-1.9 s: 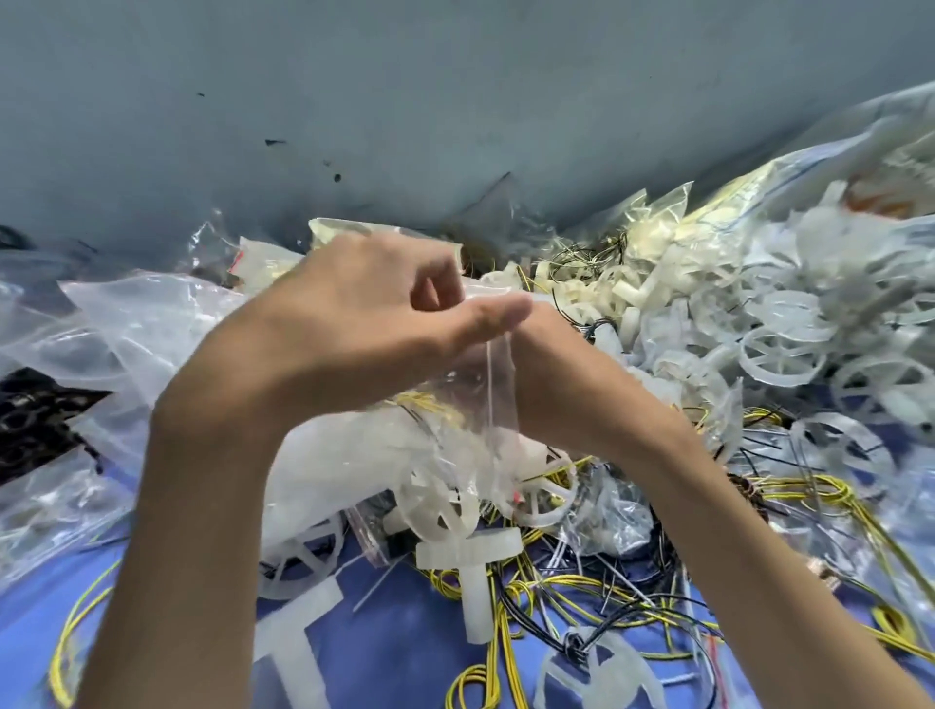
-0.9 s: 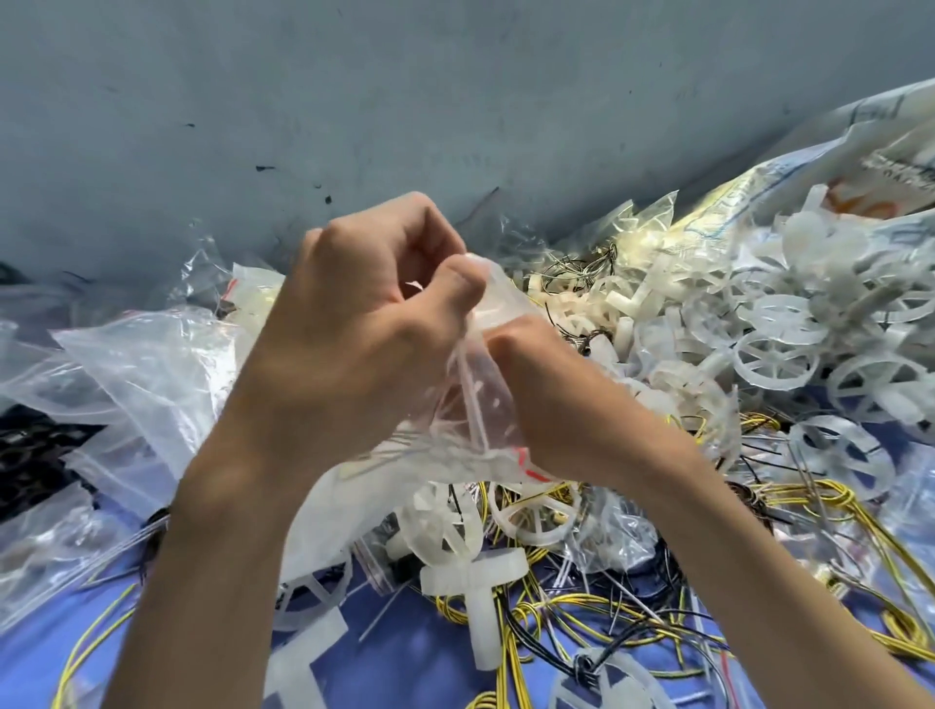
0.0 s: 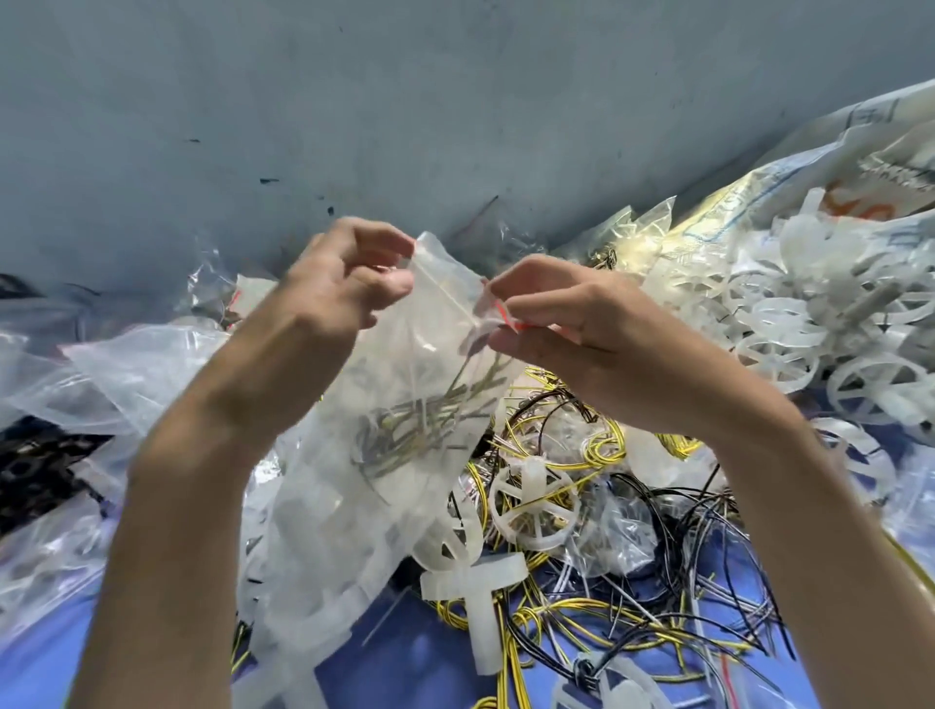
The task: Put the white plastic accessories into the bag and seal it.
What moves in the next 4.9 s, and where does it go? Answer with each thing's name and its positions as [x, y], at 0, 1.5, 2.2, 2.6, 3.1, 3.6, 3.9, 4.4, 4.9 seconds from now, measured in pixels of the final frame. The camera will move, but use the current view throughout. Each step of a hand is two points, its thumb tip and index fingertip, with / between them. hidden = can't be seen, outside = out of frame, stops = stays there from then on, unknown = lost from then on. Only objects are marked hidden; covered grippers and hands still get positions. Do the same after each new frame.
large clear zip bag with white plastic parts: [373, 453] [396, 543] [412, 575] [409, 570] [420, 550] [442, 530] [439, 517] [434, 497] [451, 499]
bundle of black and yellow wires: [424, 424] [410, 529] [427, 568] [430, 570] [434, 550] [462, 536] [472, 545] [444, 510] [451, 506]
small black ring: hidden hidden hidden [495, 408] [537, 290] [493, 343] [439, 474] hidden hidden
left hand: [403, 278]/[416, 255] [456, 355]/[413, 394] [441, 465]/[477, 488] [455, 474]/[485, 501] [465, 459]/[481, 488] [525, 467]/[505, 417] [530, 360]/[460, 372] [395, 307]/[397, 361] [381, 316]/[326, 374]
right hand: [483, 332]/[457, 350] [473, 419]/[466, 387] [482, 473]/[465, 460] [487, 404]/[474, 398] [527, 290]/[505, 285] [477, 359]/[473, 347] [489, 333]/[461, 406] [507, 377]/[488, 402] [544, 347]/[565, 394]

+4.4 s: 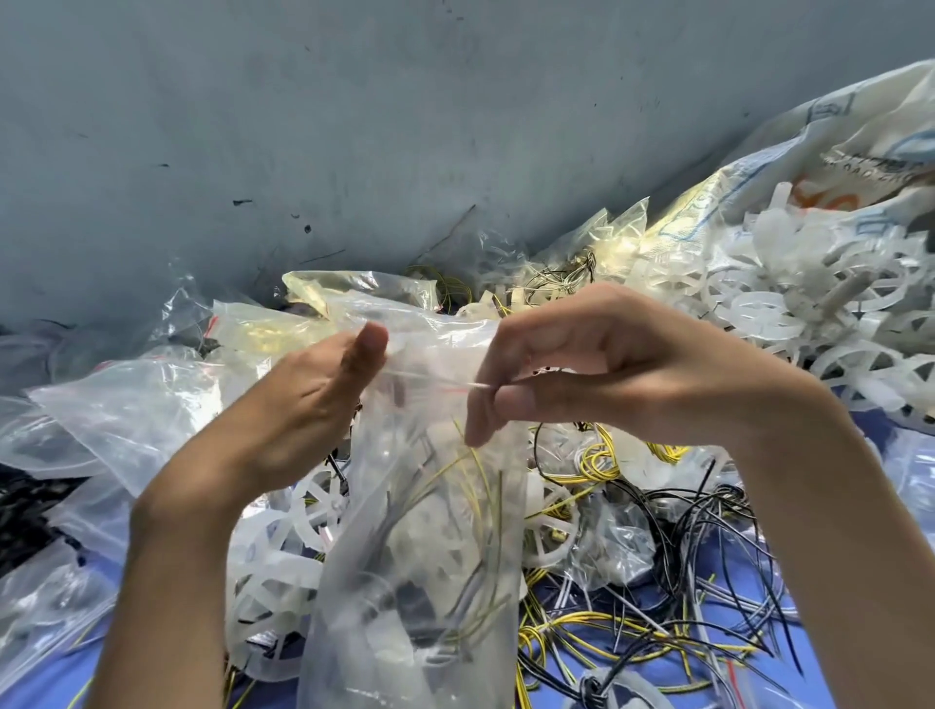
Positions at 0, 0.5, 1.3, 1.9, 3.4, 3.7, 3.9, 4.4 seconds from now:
large clear zip bag with white plastic parts: [421, 534] [438, 537] [432, 565] [430, 576] hidden [319, 545] [364, 566] [399, 629]
bundle of black and yellow wires: [431, 548] [437, 543] [433, 571] [444, 578] hidden [303, 543] [334, 557] [383, 642]
left hand: [371, 334]/[381, 382] [358, 343]/[307, 402] [357, 376]/[350, 389] [391, 398]/[385, 425] unknown
right hand: [491, 398]/[473, 424] [526, 365]/[551, 412] [510, 397]/[501, 412] [533, 442]/[524, 440] [380, 568]/[322, 540] [456, 581]/[473, 572] [495, 573]/[516, 527] [584, 534]/[610, 502]

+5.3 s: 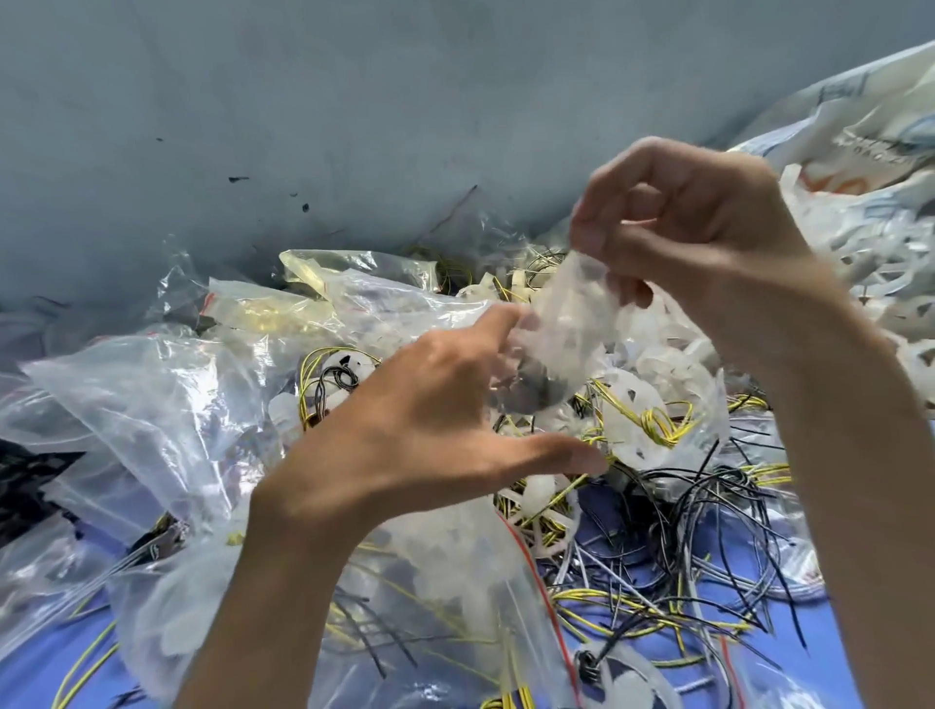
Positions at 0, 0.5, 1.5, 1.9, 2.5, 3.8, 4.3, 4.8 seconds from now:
small clear zip bag of metal hardware: [555, 336] [467, 229] [513, 297] [515, 320] [497, 337] [483, 310] [504, 211] [501, 228]
left hand: [619, 463]/[564, 332] [518, 253]/[512, 260] [532, 253]/[521, 274] [495, 225]/[494, 279] [473, 225]/[491, 264] [309, 182]/[406, 188] [546, 309]/[534, 262] [497, 267]/[497, 251]
right hand: [572, 242]/[586, 225] [556, 251]/[513, 206] [523, 220]/[526, 296] [521, 213]/[527, 258] [527, 212]/[531, 281] [509, 303]/[523, 343] [538, 236]/[544, 249] [516, 293]/[498, 234]

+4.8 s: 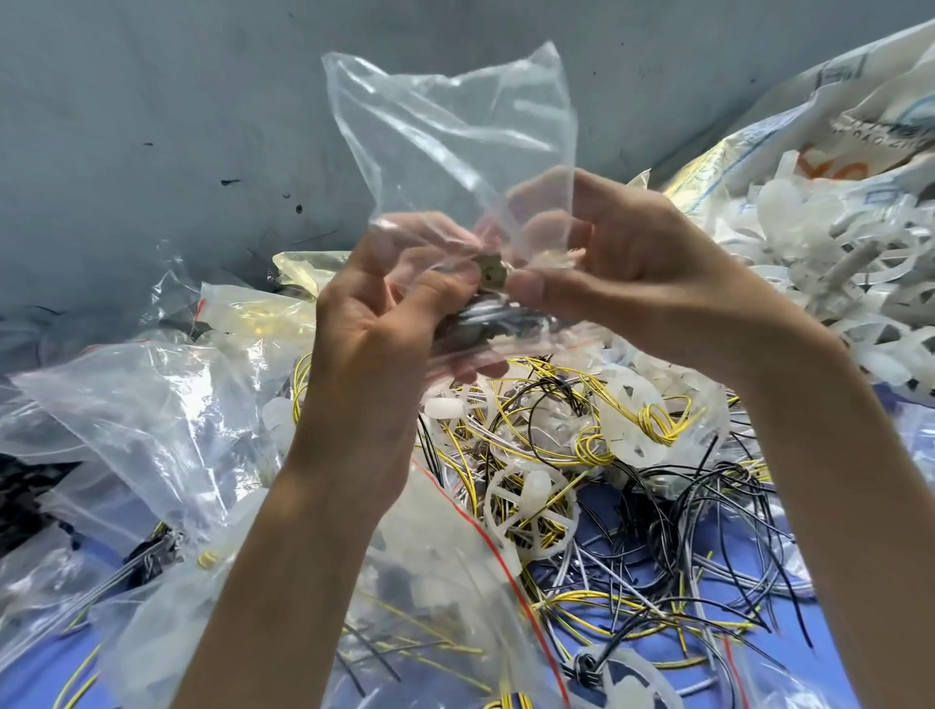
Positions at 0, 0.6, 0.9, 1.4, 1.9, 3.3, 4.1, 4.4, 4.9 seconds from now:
large clear zip bag with white plastic parts: [387, 614] [387, 614] [387, 614] [387, 614] [387, 614] [378, 620] [396, 581] [367, 571] [369, 523]
bundle of black and yellow wires: [373, 636] [373, 636] [373, 636] [373, 636] [373, 636] [348, 621] [374, 603] [360, 585] [391, 537]
small clear zip bag of metal hardware: [475, 227] [465, 257] [469, 260] [501, 214] [463, 256] [490, 347] [510, 318] [505, 318] [456, 409]
left hand: [482, 266]/[479, 250] [458, 273]/[491, 275] [461, 285]/[507, 287] [491, 254]/[503, 223] [459, 255]/[468, 249] [496, 549]/[511, 506] [495, 497]/[508, 472] [467, 439]/[463, 441] [423, 314]/[413, 318]
right hand: [502, 293]/[483, 231] [482, 309]/[464, 151] [483, 320]/[461, 263] [504, 221]/[548, 271] [492, 317]/[493, 109] [479, 313]/[514, 292] [497, 275]/[537, 262] [494, 281]/[528, 264] [466, 350]/[439, 344]

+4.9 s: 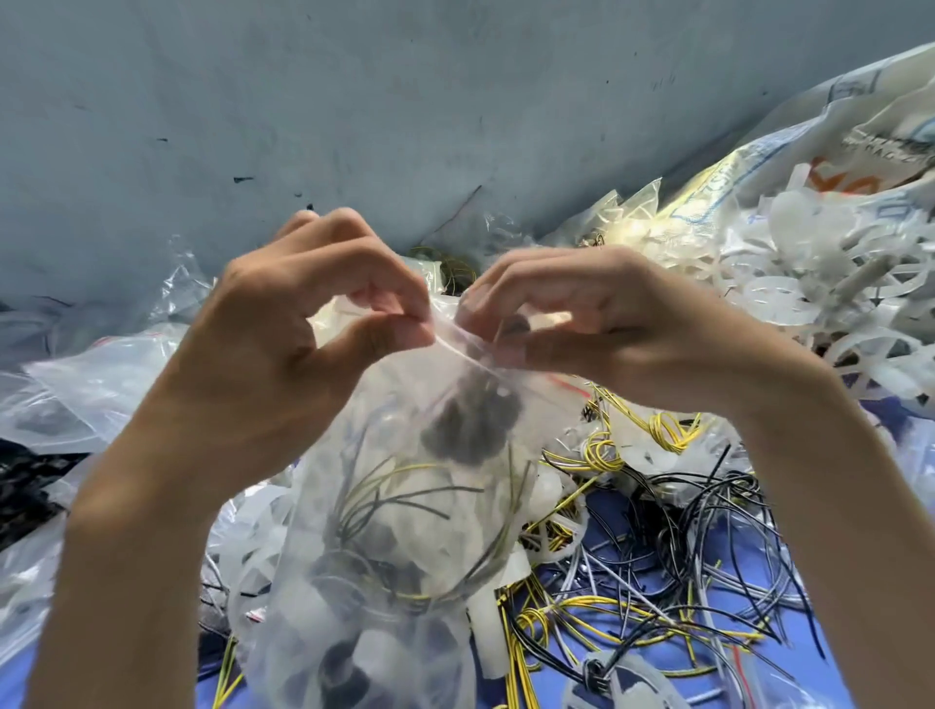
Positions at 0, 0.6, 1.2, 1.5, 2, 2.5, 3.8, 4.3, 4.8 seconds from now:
large clear zip bag with white plastic parts: [394, 519] [398, 526] [402, 541] [366, 523] [336, 531] [332, 531] [330, 556] [340, 554] [344, 552]
bundle of black and yellow wires: [416, 534] [417, 519] [424, 512] [395, 508] [351, 523] [350, 524] [353, 539] [356, 545] [359, 544]
small black ring: [340, 674] hidden hidden hidden hidden hidden outside stops
left hand: [447, 314]/[438, 318] [371, 291]/[384, 326] [284, 387]/[277, 417] [241, 321]/[243, 328] [243, 312]/[264, 316] [226, 368]/[250, 375] [250, 374]/[253, 383] [250, 379]/[275, 373] [282, 378]/[279, 378]
right hand: [486, 351]/[460, 345] [479, 373]/[489, 374] [505, 437]/[490, 419] [500, 403]/[513, 395] [485, 405]/[473, 380] [461, 401]/[449, 379] [442, 404]/[472, 429] [450, 402]/[462, 438] [463, 412]/[483, 420]

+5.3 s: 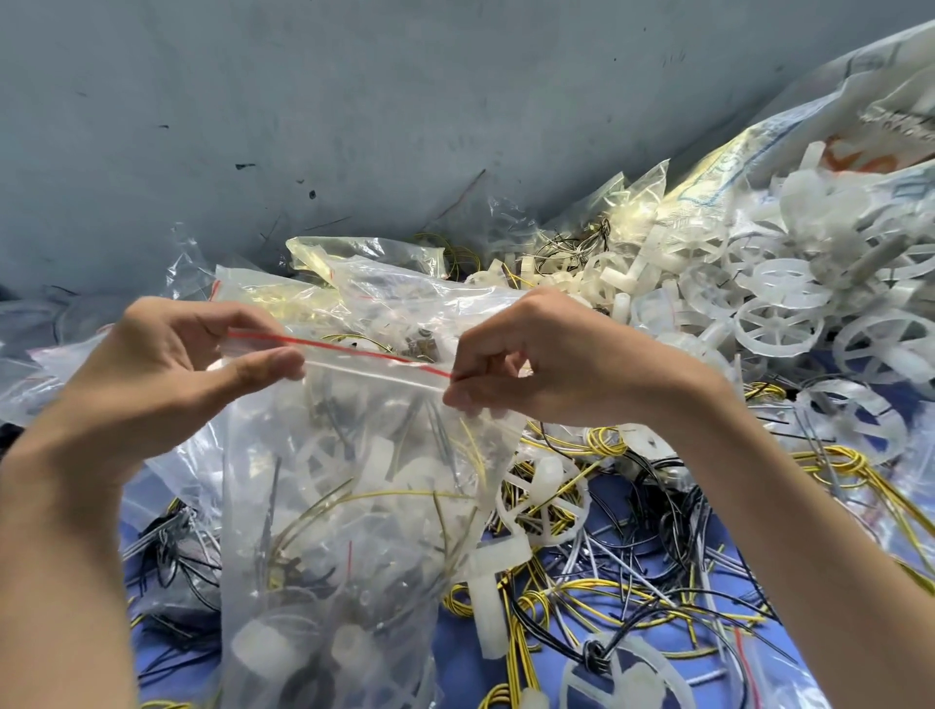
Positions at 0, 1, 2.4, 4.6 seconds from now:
large clear zip bag with white plastic parts: [351, 526] [372, 542] [368, 556] hidden
left hand: [301, 364]/[306, 354] [412, 408]/[400, 396] [355, 392]/[365, 389] unknown
right hand: [443, 393]/[462, 407] [433, 396]/[446, 408] [438, 423]/[476, 421] unknown

